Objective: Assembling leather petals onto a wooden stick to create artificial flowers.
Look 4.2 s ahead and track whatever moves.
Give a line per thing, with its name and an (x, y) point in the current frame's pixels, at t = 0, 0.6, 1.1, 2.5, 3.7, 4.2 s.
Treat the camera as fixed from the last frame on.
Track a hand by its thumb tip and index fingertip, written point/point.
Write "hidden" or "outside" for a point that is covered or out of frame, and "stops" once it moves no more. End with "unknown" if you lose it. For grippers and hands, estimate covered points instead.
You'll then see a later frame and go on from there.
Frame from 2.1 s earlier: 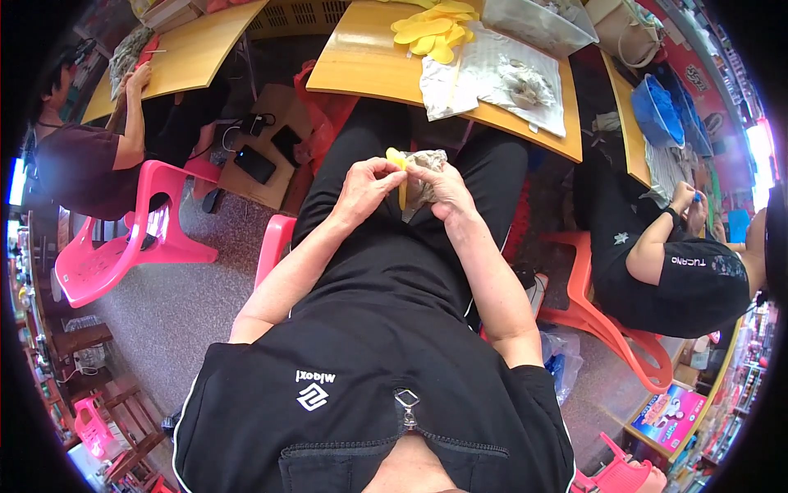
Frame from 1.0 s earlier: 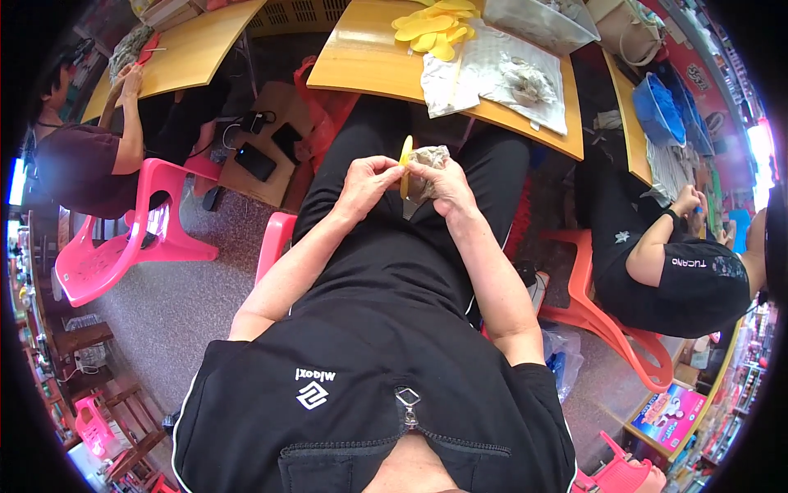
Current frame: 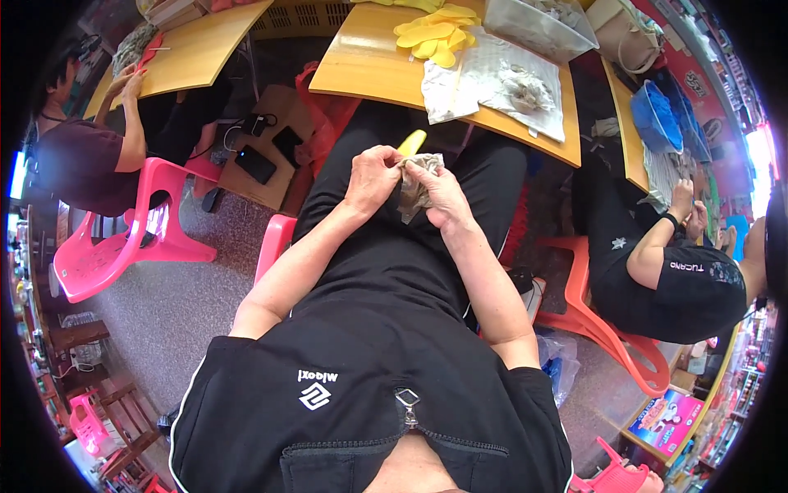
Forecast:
yellow banana-shaped fabric petal: (408, 148) (411, 144) (403, 154) (394, 154) (390, 156) (395, 170)
grey-beige stuffing rag: (419, 180) (426, 166) (425, 167) (406, 183) (405, 180) (412, 186)
left hand: (400, 162)/(400, 157) (406, 160)/(407, 159) (404, 154)/(393, 133) (393, 155)/(389, 147) (397, 163)/(397, 153) (403, 177)/(405, 173)

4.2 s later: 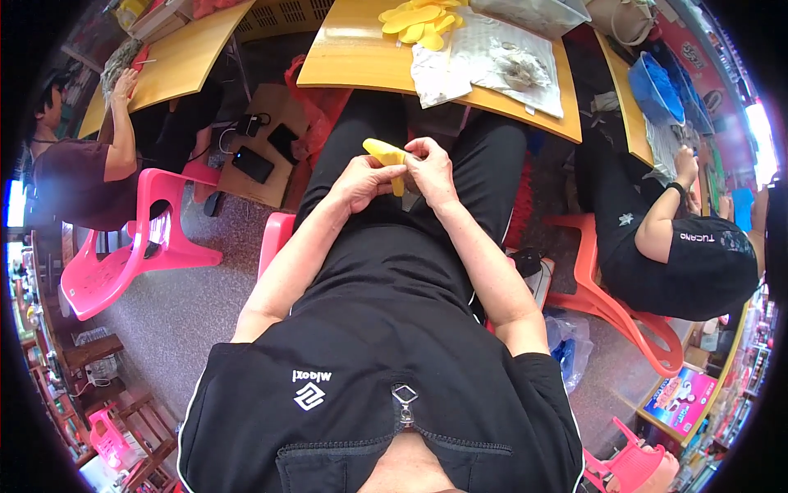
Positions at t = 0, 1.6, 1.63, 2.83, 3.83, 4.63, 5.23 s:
yellow banana-shaped fabric petal: (392, 158) (387, 154) (387, 150) (388, 157) (378, 166) (396, 176) (388, 181)
grey-beige stuffing rag: (410, 173) (405, 182) (405, 180) (401, 178) (402, 166) (408, 151) (402, 150)
left hand: (400, 164)/(402, 161) (387, 149)/(400, 164) (389, 150)/(400, 164) (388, 152)/(400, 161) (385, 165)/(393, 168) (388, 165)/(394, 153) (378, 172)/(381, 161)
right hand: (405, 157)/(410, 148) (399, 160)/(391, 154) (400, 158)/(392, 152) (399, 168)/(386, 156) (401, 169)/(404, 163) (415, 144)/(406, 150) (401, 160)/(406, 138)

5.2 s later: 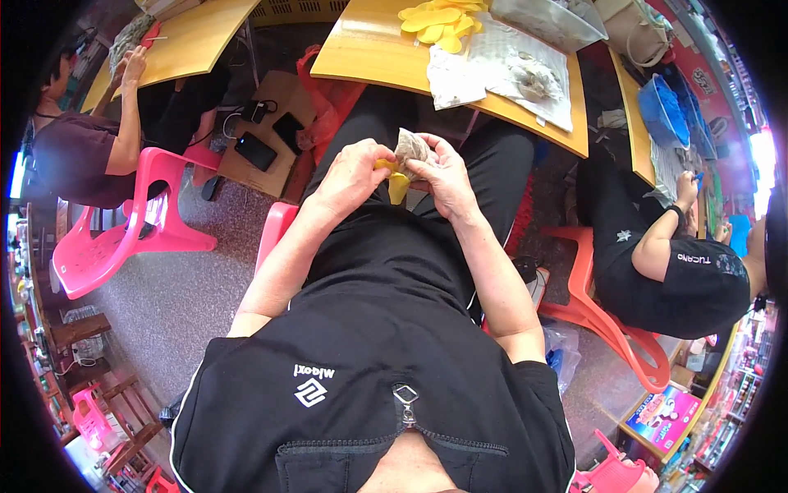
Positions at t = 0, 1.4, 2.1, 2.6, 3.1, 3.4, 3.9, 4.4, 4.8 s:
yellow banana-shaped fabric petal: (395, 179) (395, 171) (397, 168) (404, 148) (406, 140) (406, 138) (403, 136) (413, 138) (404, 140)
grey-beige stuffing rag: (411, 149) (405, 164) (414, 166) (420, 167) (416, 163) (411, 157) (418, 160) (424, 163) (415, 165)
left hand: (386, 170)/(389, 158) (393, 154)/(395, 154) (392, 153)/(389, 145) (406, 155)/(406, 155) (403, 150)/(401, 150) (403, 152)/(399, 150) (399, 151)/(394, 150) (408, 157)/(408, 147) (402, 157)/(403, 147)
right hand: (410, 159)/(416, 138) (410, 170)/(407, 160) (405, 166)/(405, 164) (418, 151)/(415, 150) (417, 155)/(416, 156) (416, 154)/(420, 153) (408, 159)/(410, 153) (425, 156)/(418, 144) (417, 157)/(409, 148)

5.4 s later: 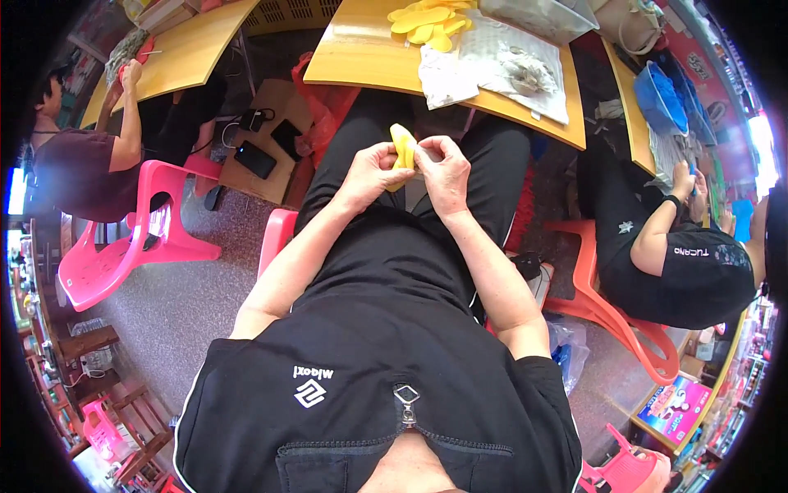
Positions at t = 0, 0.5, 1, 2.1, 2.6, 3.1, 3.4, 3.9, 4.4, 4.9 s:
yellow banana-shaped fabric petal: (403, 150) (395, 151) (379, 156) (391, 157) (395, 141) (391, 157) (388, 155) (387, 160) (394, 159) (382, 144)
grey-beige stuffing rag: hidden hidden (393, 158) (407, 160) (404, 134) (404, 168) (410, 152) (404, 149) (409, 147) (398, 129)
left hand: (411, 172)/(412, 149) (400, 142)/(409, 137) (381, 139)/(387, 132) (394, 151)/(399, 146) (391, 142)/(407, 136) (394, 161)/(401, 157) (392, 157)/(400, 151) (383, 146)/(399, 143) (388, 143)/(407, 140) (371, 128)/(390, 126)
right hand: (418, 148)/(424, 145) (413, 149)/(407, 147) (396, 164)/(386, 148) (407, 148)/(407, 145) (410, 145)/(401, 133) (403, 164)/(397, 157) (403, 162)/(409, 150) (467, 195)/(479, 153) outside/(682, 471) (438, 138)/(443, 103)

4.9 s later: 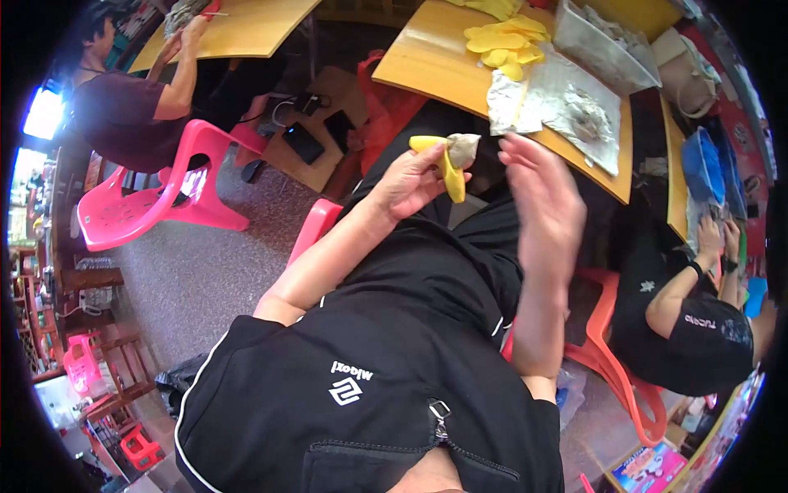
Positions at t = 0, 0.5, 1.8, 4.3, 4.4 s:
yellow banana-shaped fabric petal: (445, 160) (443, 171) (463, 173) (441, 163) (442, 163)
grey-beige stuffing rag: (463, 149) (465, 171) hidden hidden hidden
left hand: (437, 142)/(455, 144) (443, 147)/(463, 152) (462, 169)/(470, 160) (449, 173)/(454, 163) (449, 171)/(456, 161)
right hand: (511, 172)/(519, 138) (465, 179)/(466, 167) (479, 171)/(482, 166) (455, 183)/(456, 165) (455, 184)/(457, 164)

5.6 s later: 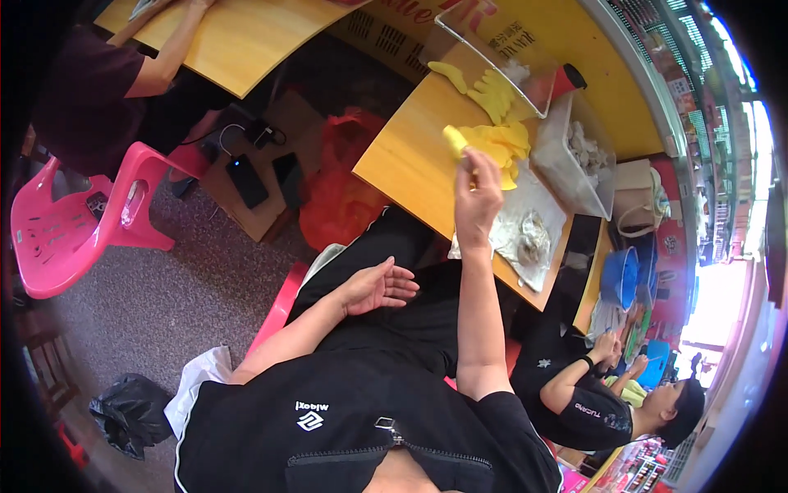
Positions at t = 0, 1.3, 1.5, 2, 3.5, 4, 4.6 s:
yellow banana-shaped fabric petal: (457, 142) (418, 219) (422, 223) (477, 145) hidden hidden hidden
yellow banana-shaped fabric petal: hidden hidden hidden hidden (406, 233) (408, 239) (408, 253)
left hand: (390, 258)/(412, 277) (418, 229)/(424, 208) (420, 228)/(431, 220) (389, 221)/(399, 221) (403, 217)/(416, 221) (404, 221)/(415, 224) (415, 232)/(419, 246)
right hand: (464, 163)/(469, 152) (439, 244)/(450, 216) (432, 250)/(446, 227) (470, 173)/(478, 169) (420, 234)/(421, 229) (428, 237)/(429, 233) (424, 268)/(427, 261)

